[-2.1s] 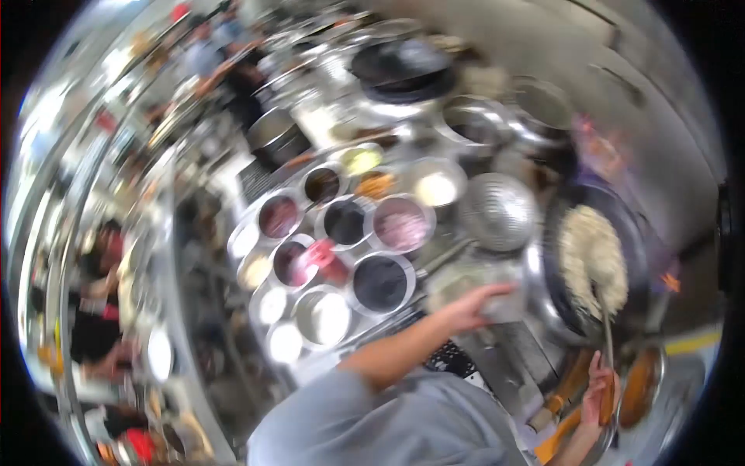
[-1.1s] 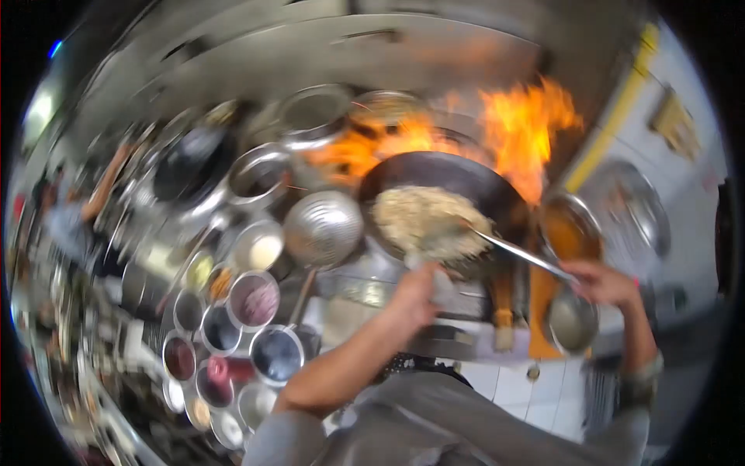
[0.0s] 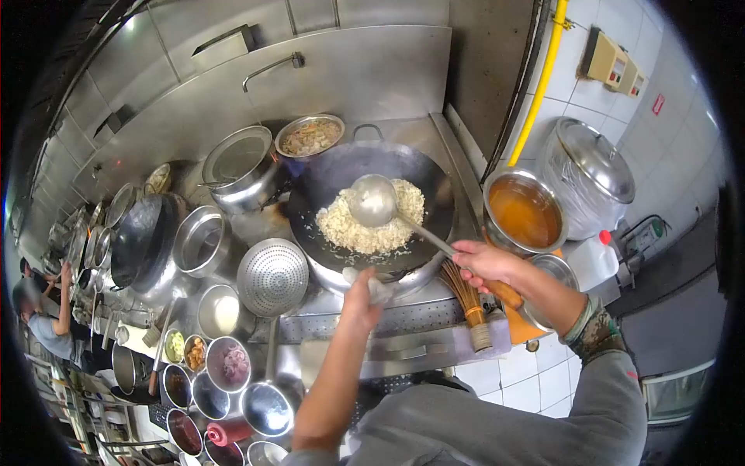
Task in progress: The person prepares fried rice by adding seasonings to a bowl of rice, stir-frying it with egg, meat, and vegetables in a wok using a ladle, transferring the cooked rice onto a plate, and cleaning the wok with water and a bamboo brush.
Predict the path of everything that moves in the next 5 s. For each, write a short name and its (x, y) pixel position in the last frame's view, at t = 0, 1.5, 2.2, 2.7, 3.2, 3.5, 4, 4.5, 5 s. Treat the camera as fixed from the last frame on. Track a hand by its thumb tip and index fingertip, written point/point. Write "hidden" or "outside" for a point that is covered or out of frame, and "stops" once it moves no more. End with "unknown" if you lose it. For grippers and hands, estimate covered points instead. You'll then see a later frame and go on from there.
black wok: (371, 210) (368, 213) (372, 233) (372, 217) (369, 213) (370, 211) (374, 232) (374, 235) (368, 210)
steel ladle with wooden handle: (433, 239) (447, 237) (455, 252) (450, 238) (441, 241) (438, 236) (448, 231) (458, 229) (430, 222)
gray cloth: (371, 287) (371, 287) (385, 303) (375, 297) (371, 285) (371, 285) (383, 333) (381, 339) (368, 285)
left hand: (371, 271)/(378, 270) (368, 276)/(377, 274) (382, 293)/(391, 291) (376, 293)/(382, 290) (370, 274)/(378, 272) (369, 274)/(378, 272) (387, 322)/(390, 315) (378, 320)/(393, 315) (371, 269)/(377, 267)
right hand: (460, 260)/(453, 251) (485, 265)/(473, 258) (526, 276)/(512, 258) (509, 275)/(496, 251) (469, 255)/(459, 249) (467, 250)/(460, 243) (513, 258)/(497, 234) (504, 280)/(492, 251) (463, 256)/(456, 242)

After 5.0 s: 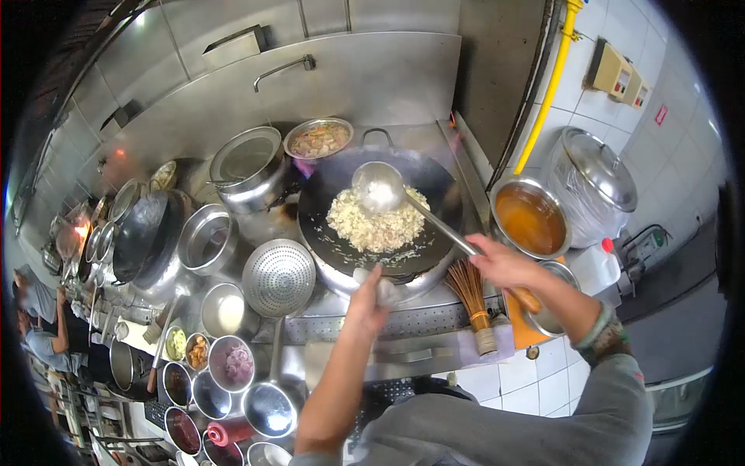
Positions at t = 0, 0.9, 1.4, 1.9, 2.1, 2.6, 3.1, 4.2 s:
black wok: (380, 212) (386, 227) (387, 229) (348, 293) (271, 398) outside outside outside
steel ladle with wooden handle: (440, 226) (461, 249) (491, 209) (434, 288) (366, 368) outside outside outside
gray cloth: (377, 287) (388, 302) (395, 326) (356, 405) outside outside outside outside
left hand: (381, 271)/(386, 269) (385, 296)/(398, 296) (398, 321)/(398, 309) (353, 395)/(354, 381) outside outside outside outside
right hand: (472, 259)/(465, 246) (525, 271)/(508, 250) (529, 262)/(520, 238) (494, 307)/(474, 306) (445, 387)/(429, 385) outside outside outside

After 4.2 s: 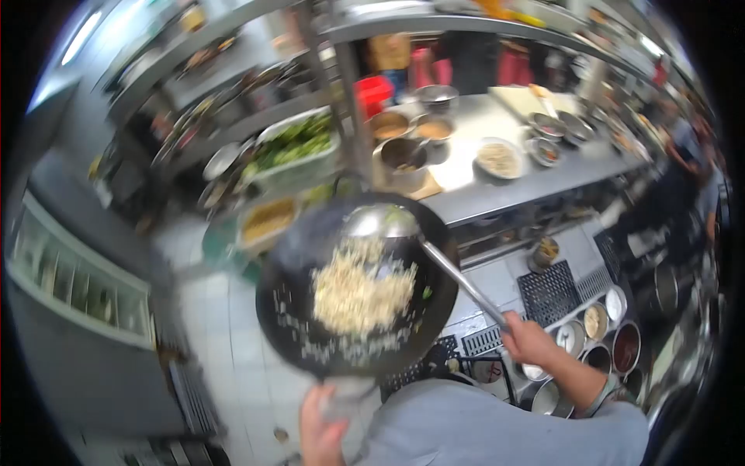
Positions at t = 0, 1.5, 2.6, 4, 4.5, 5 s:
black wok: (357, 285) (258, 253) (387, 227) (413, 112) (399, 87) (482, 293)
steel ladle with wooden handle: (454, 274) (357, 257) (523, 180) (532, 187) (539, 194) (521, 383)
gray cloth: (343, 398) (275, 335) (341, 342) (367, 175) (368, 117) (380, 360)
left hand: (354, 410)/(343, 375) (272, 340)/(279, 324) (343, 335)/(344, 334) (376, 158)/(379, 156) (377, 107)/(376, 113) (386, 357)/(400, 356)
right hand: (505, 325)/(503, 304) (406, 291)/(401, 293) (531, 218)/(531, 217) (557, 227)/(552, 201) (561, 243)/(561, 219) (468, 448)/(492, 433)

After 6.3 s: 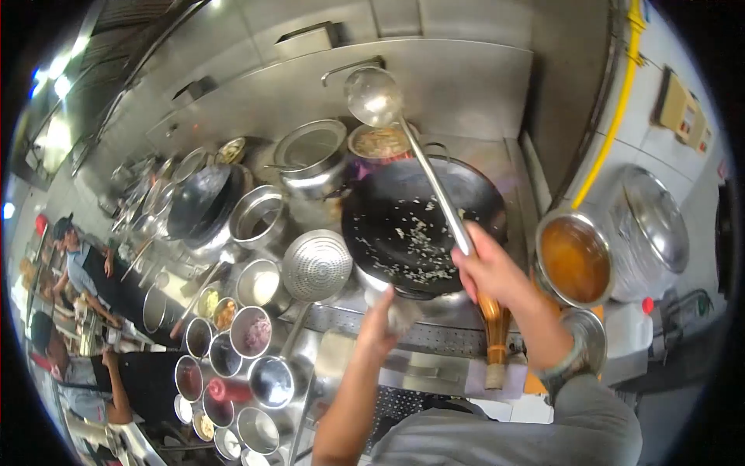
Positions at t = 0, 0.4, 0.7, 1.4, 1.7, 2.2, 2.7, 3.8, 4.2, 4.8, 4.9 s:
steel ladle with wooden handle: (433, 181) (324, 149) (311, 152) (520, 209) (537, 258) (354, 156) (297, 158) (415, 257) (360, 257) (361, 253) (355, 249)
gray cloth: (393, 312) (329, 381) (331, 353) stops
bamboo wok brush: (495, 344) (495, 344) (495, 344) (495, 344) (495, 344) (495, 344) hidden (494, 339) (528, 348) (424, 232) (412, 240)
left hand: (388, 290)/(400, 294) (328, 373)/(324, 365) (340, 350)/(330, 348) (431, 302)/(426, 290) (431, 300)/(425, 296) (354, 353)/(342, 328) (257, 410)/(252, 398) (431, 261)/(441, 264) (323, 286)/(326, 274) (333, 262)/(320, 260) (333, 257)/(320, 252)
right hand: (452, 254)/(451, 243) (334, 171)/(335, 171) (325, 146)/(330, 148) (548, 255)/(542, 237) (576, 326)/(572, 295) (372, 188)/(373, 178) (307, 151)/(310, 152) (487, 368)/(509, 339) (549, 371)/(530, 364) (441, 256)/(440, 249) (441, 258)/(441, 255)

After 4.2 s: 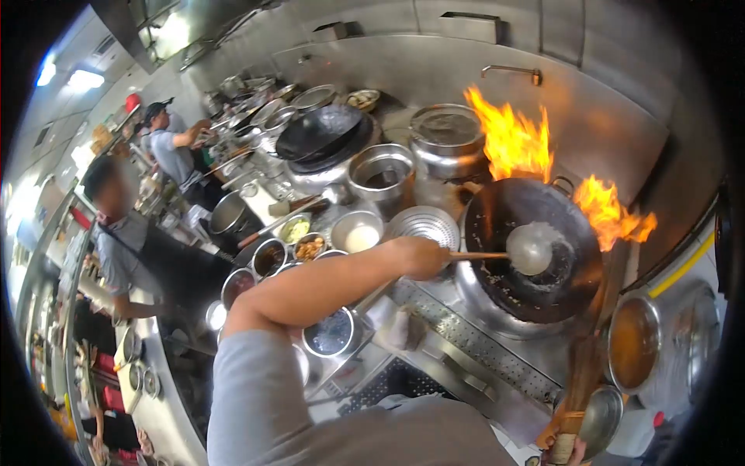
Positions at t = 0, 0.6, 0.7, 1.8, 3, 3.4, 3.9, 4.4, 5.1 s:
steel ladle with wooden handle: (483, 255) (488, 253) (485, 247) (481, 239) (490, 221) (492, 213) (475, 234) (480, 240) (495, 262)
bamboo wok brush: (575, 402) (549, 258) (538, 261) (588, 250) (588, 241) (573, 265) (601, 249) (613, 260) (601, 255)
left hand: (439, 267)/(443, 257) (462, 250)/(446, 241) (464, 245)/(450, 234) (419, 240)/(421, 233) (436, 260)/(430, 248) (441, 247)/(437, 237) (419, 275)/(416, 265) (415, 277)/(411, 268) (464, 310)/(456, 315)
right hand: (574, 431)/(563, 418) (549, 287)/(549, 281) (548, 290)/(548, 286) (599, 297)/(610, 274) (605, 292)/(610, 265) (591, 303)/(596, 271) (608, 297)/(614, 275) (622, 287)/(626, 263) (608, 299)/(611, 280)

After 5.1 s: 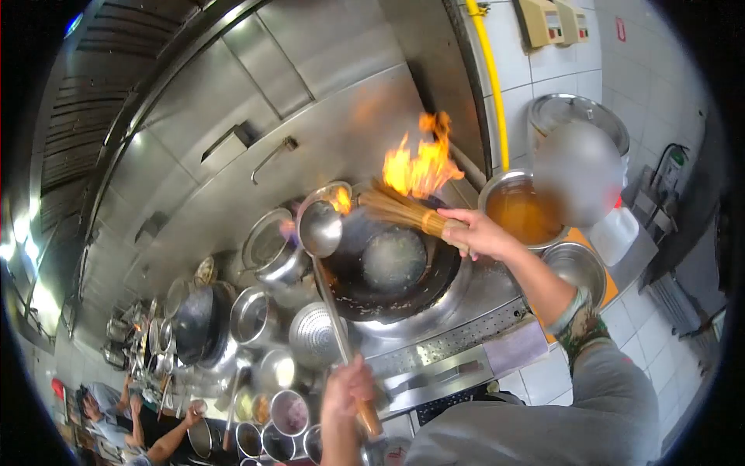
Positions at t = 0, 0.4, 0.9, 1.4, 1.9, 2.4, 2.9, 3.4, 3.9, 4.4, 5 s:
steel ladle with wooden handle: (334, 315) (367, 300) (374, 302) (480, 248) (527, 239) (515, 213) stops
bamboo wok brush: (416, 214) (400, 248) (395, 218) (522, 135) (424, 242) (379, 242) (353, 266) (414, 269) (424, 279) (388, 298) (355, 294)
perforated steel strainer: (318, 334) (318, 334) (318, 334) (318, 334) (318, 334) (318, 334) (318, 334) (318, 334) (318, 334) (322, 340) (271, 326)
left hand: (357, 357)/(356, 365) (379, 339)/(376, 349) (378, 325)/(376, 335) (510, 270)/(504, 275) (555, 267)/(550, 276) (433, 326)/(417, 311) (417, 316)/(409, 315) (418, 313)/(410, 315) (351, 374)/(333, 364) (331, 397)/(334, 395) (328, 411)/(312, 396)
right hand: (445, 234)/(437, 219) (433, 266)/(426, 242) (424, 254)/(423, 228) (556, 173)/(548, 153) (444, 228)/(437, 216) (408, 240)/(399, 234) (382, 270)/(380, 259) (439, 268)/(435, 262) (454, 262)/(442, 255) (423, 284)/(411, 278) (393, 295)/(387, 289)

